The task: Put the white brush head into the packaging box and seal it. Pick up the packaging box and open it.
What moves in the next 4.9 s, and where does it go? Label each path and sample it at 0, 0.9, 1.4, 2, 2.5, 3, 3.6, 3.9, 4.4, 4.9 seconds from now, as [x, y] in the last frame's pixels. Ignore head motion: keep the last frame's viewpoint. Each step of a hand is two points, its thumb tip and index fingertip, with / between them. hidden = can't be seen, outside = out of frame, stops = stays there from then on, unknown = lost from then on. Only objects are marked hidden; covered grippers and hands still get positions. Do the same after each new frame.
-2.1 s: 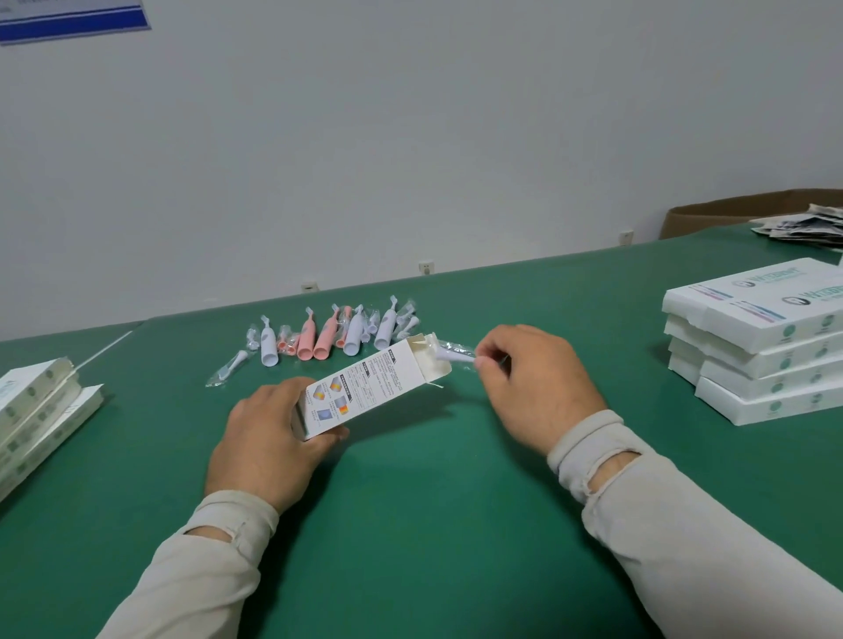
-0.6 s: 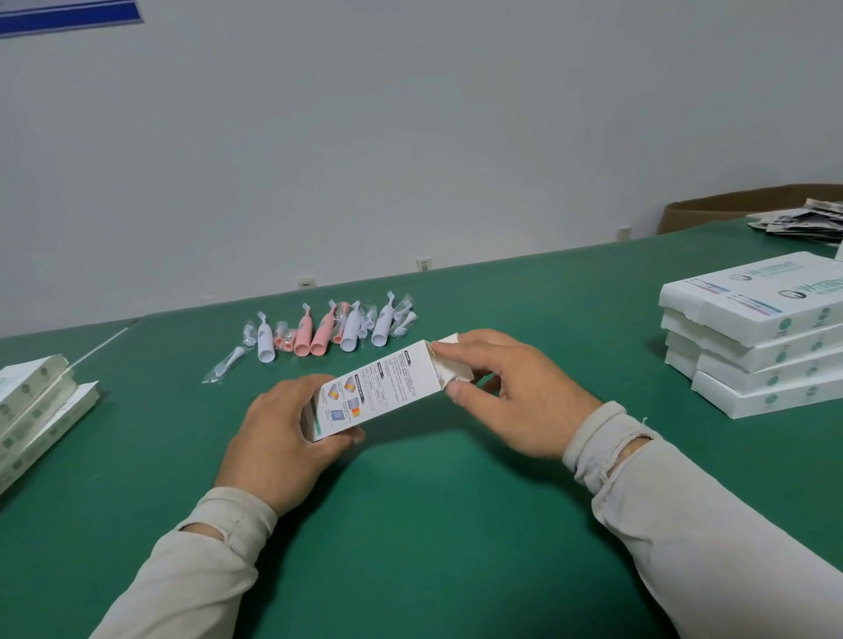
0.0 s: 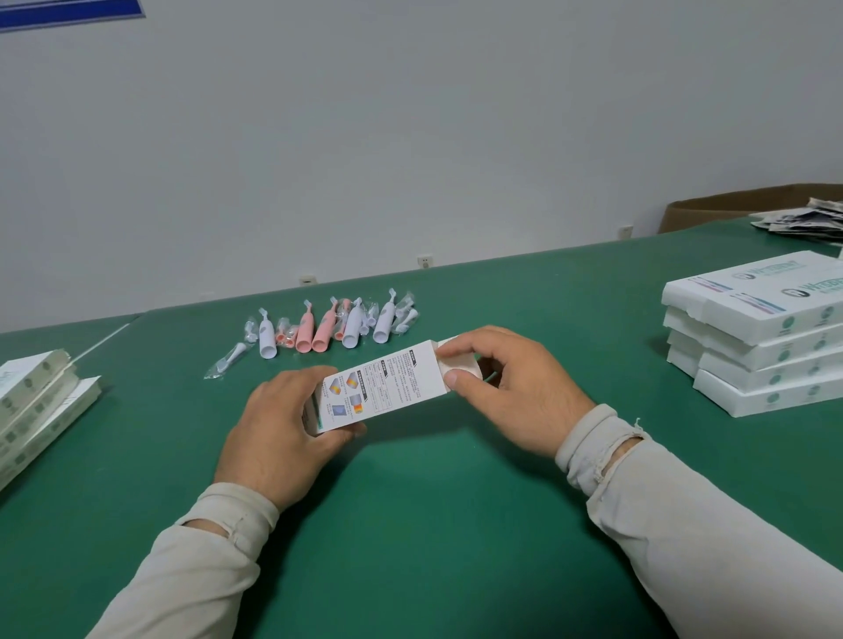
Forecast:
white toothbrush packaging box: [382, 386] [374, 377] [375, 376] [430, 360] [676, 241] [738, 263] [665, 275] stops
white toothbrush packaging box: [26, 381] [26, 381] [26, 381] [26, 381] [26, 381] [26, 381] [26, 381] [26, 381] outside [69, 318]
left hand: [357, 427]/[344, 376] [356, 418]/[338, 371] [361, 413]/[335, 359] [394, 408]/[372, 375] [414, 428]/[413, 412] [414, 437]/[414, 427] [332, 379]/[335, 386] [312, 381]/[310, 393] [1, 446]/outside [27, 330]/[39, 337]
right hand: [447, 373]/[434, 351] [442, 359]/[448, 356] [437, 358]/[441, 365] [423, 412]/[395, 372] [665, 253]/[665, 248] [665, 278]/[709, 270] [364, 386]/[376, 386] [364, 431]/[365, 429] [360, 433]/[358, 427] [370, 388]/[371, 385]

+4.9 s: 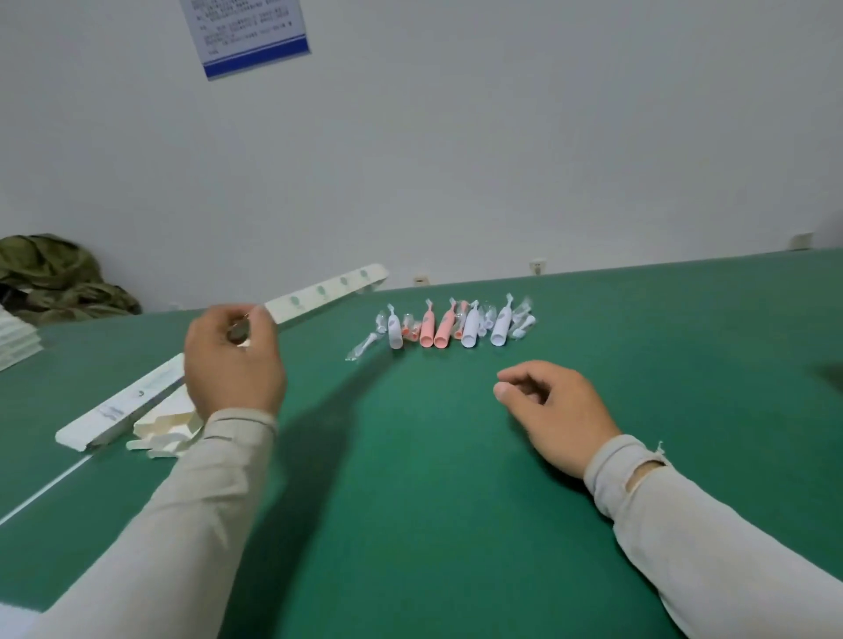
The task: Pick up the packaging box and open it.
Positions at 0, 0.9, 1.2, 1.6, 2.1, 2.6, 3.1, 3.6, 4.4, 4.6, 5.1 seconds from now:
white toothbrush packaging box: [292, 306] [439, 355] [426, 376] [431, 360] [427, 378] [440, 366] [511, 331] [498, 371] [491, 373] [481, 356] [410, 321]
left hand: [257, 311]/[261, 316] [446, 324]/[478, 318] [398, 336]/[458, 354] [433, 325]/[462, 321] [421, 329]/[467, 352] [451, 324]/[470, 321] [500, 380]/[479, 346] [473, 408]/[459, 364] [474, 413]/[462, 369] [461, 399]/[451, 362] [404, 362]/[377, 341]
right hand: [495, 387]/[496, 384] [473, 412]/[480, 364] [483, 402]/[488, 398] [480, 398]/[498, 398] [482, 420]/[471, 387] [490, 397]/[488, 395] [574, 358]/[561, 349] [576, 355]/[571, 349] [558, 380]/[531, 327] [561, 345]/[558, 292] [500, 310]/[499, 316]

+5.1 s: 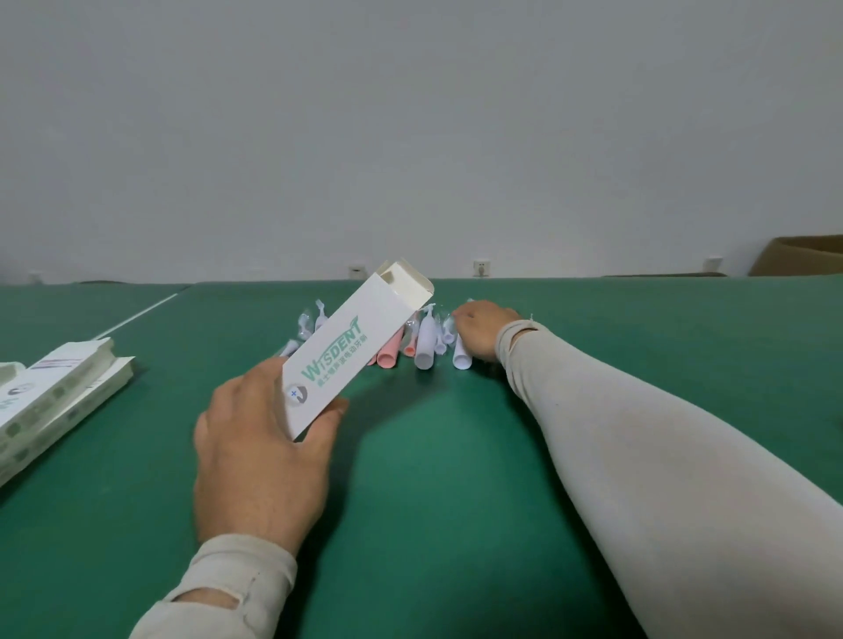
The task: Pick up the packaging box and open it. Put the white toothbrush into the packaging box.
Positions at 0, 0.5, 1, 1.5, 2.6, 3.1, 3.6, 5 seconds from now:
white toothbrush packaging box: [349, 348] [384, 354] [481, 399] [471, 405] [479, 459] [463, 444] [478, 450] [482, 452]
white electric toothbrush: [462, 345] [517, 410] [634, 554] [667, 527] [750, 454] [627, 450] [615, 483] hidden
wrapped white brush head: [516, 358] [516, 358] [516, 358] [516, 358] [516, 358] [516, 358] [516, 358] [637, 425]
left hand: [334, 400]/[293, 364] [364, 413]/[330, 370] [429, 473]/[402, 403] [418, 469]/[402, 398] [457, 519]/[424, 436] [432, 496]/[399, 427] [449, 506]/[419, 432] [449, 506]/[417, 430]
right hand: [466, 322]/[462, 328] [504, 395]/[506, 382] [596, 510]/[599, 452] [622, 489]/[645, 470] [704, 484]/[702, 437] [698, 415]/[686, 405] [621, 477]/[616, 488] [660, 447]/[674, 451]

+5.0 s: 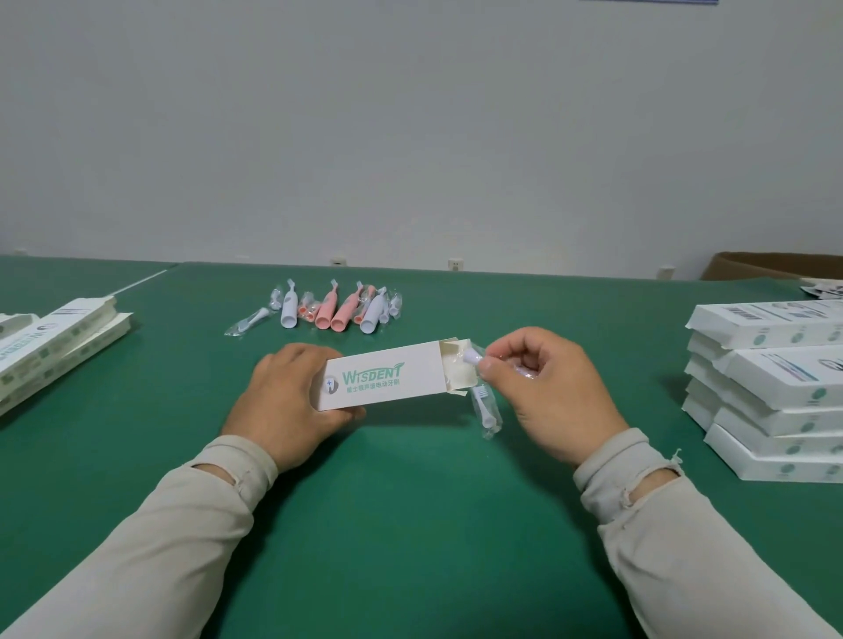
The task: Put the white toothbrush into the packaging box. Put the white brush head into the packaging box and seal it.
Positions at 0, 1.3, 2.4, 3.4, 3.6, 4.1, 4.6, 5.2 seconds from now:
wrapped white brush head: [498, 364] [472, 378] hidden hidden hidden hidden hidden hidden
wrapped white brush head: [485, 408] [485, 408] [479, 398] [525, 407] [503, 383] [486, 349] hidden hidden
right hand: [481, 360]/[485, 360] [486, 377]/[470, 370] [478, 410]/[497, 423] [513, 386]/[499, 378] [519, 350]/[514, 356] [515, 339]/[515, 348] [481, 366]/[469, 349] [483, 388]/[457, 369]

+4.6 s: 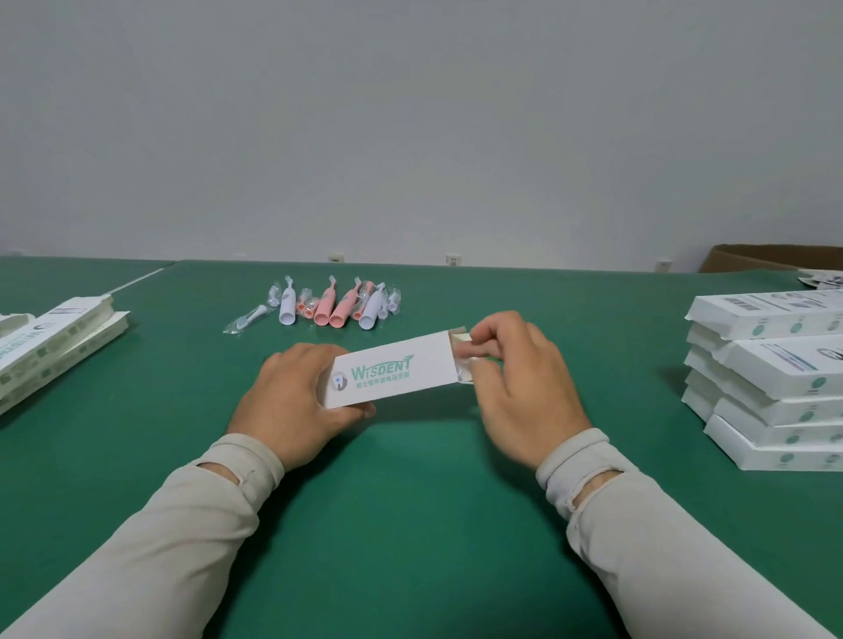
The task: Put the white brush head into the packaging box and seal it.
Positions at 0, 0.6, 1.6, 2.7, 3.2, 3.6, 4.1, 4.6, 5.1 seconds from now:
white toothbrush packaging box: [393, 369] [395, 362] [397, 388] [397, 373] [397, 376] [395, 366] [394, 369] [395, 370] [453, 375]
left hand: [372, 405]/[353, 359] [376, 405]/[355, 362] [378, 427]/[362, 380] [371, 413]/[352, 370] [374, 414]/[355, 371] [372, 406]/[349, 363] [373, 404]/[349, 361] [379, 404]/[354, 361] [409, 400]/[396, 356]
right hand: [481, 360]/[469, 343] [484, 382]/[457, 363] [463, 394]/[451, 403] [494, 385]/[472, 323] [466, 377]/[454, 344] [465, 363]/[479, 308] [470, 359]/[469, 354] [467, 364]/[458, 351] [452, 411]/[427, 356]

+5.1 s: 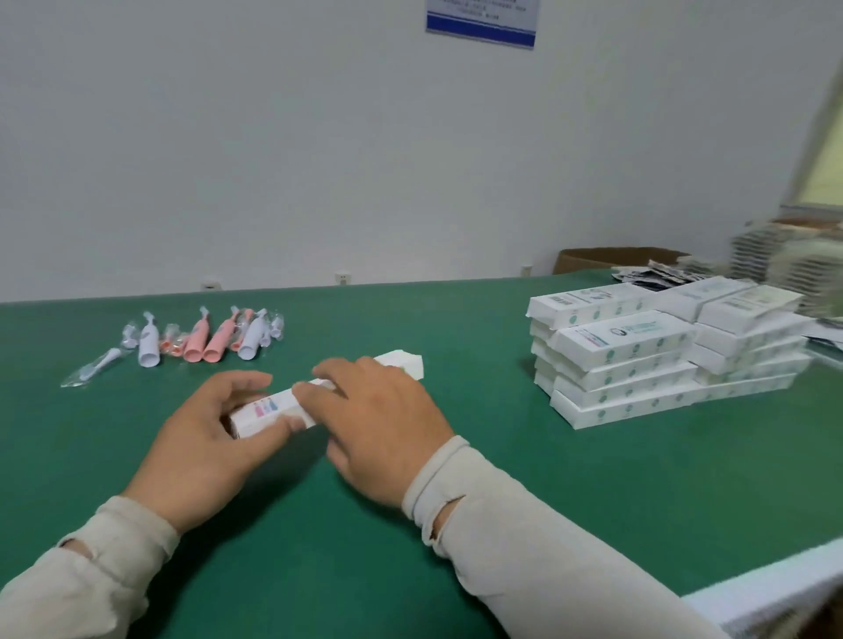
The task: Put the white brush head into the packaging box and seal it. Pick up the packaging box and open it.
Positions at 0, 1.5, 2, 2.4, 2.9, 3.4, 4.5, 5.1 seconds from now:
white toothbrush packaging box: [327, 393] [631, 321] hidden hidden hidden hidden hidden hidden
white toothbrush packaging box: outside outside outside outside [205, 328] [147, 382] [96, 385] [90, 393]
left hand: [295, 424]/[277, 383] [289, 413]/[286, 423] [136, 393]/[133, 390] outside [267, 376]/[235, 343] [204, 343]/[226, 324] [163, 341]/[216, 359] [152, 342]/[217, 364]
right hand: [338, 427]/[308, 378] [385, 360]/[407, 338] [220, 444]/[215, 439] [215, 444]/[213, 440] [268, 357]/[245, 365] [243, 379]/[217, 406] [208, 423]/[226, 426] [218, 419]/[206, 415]

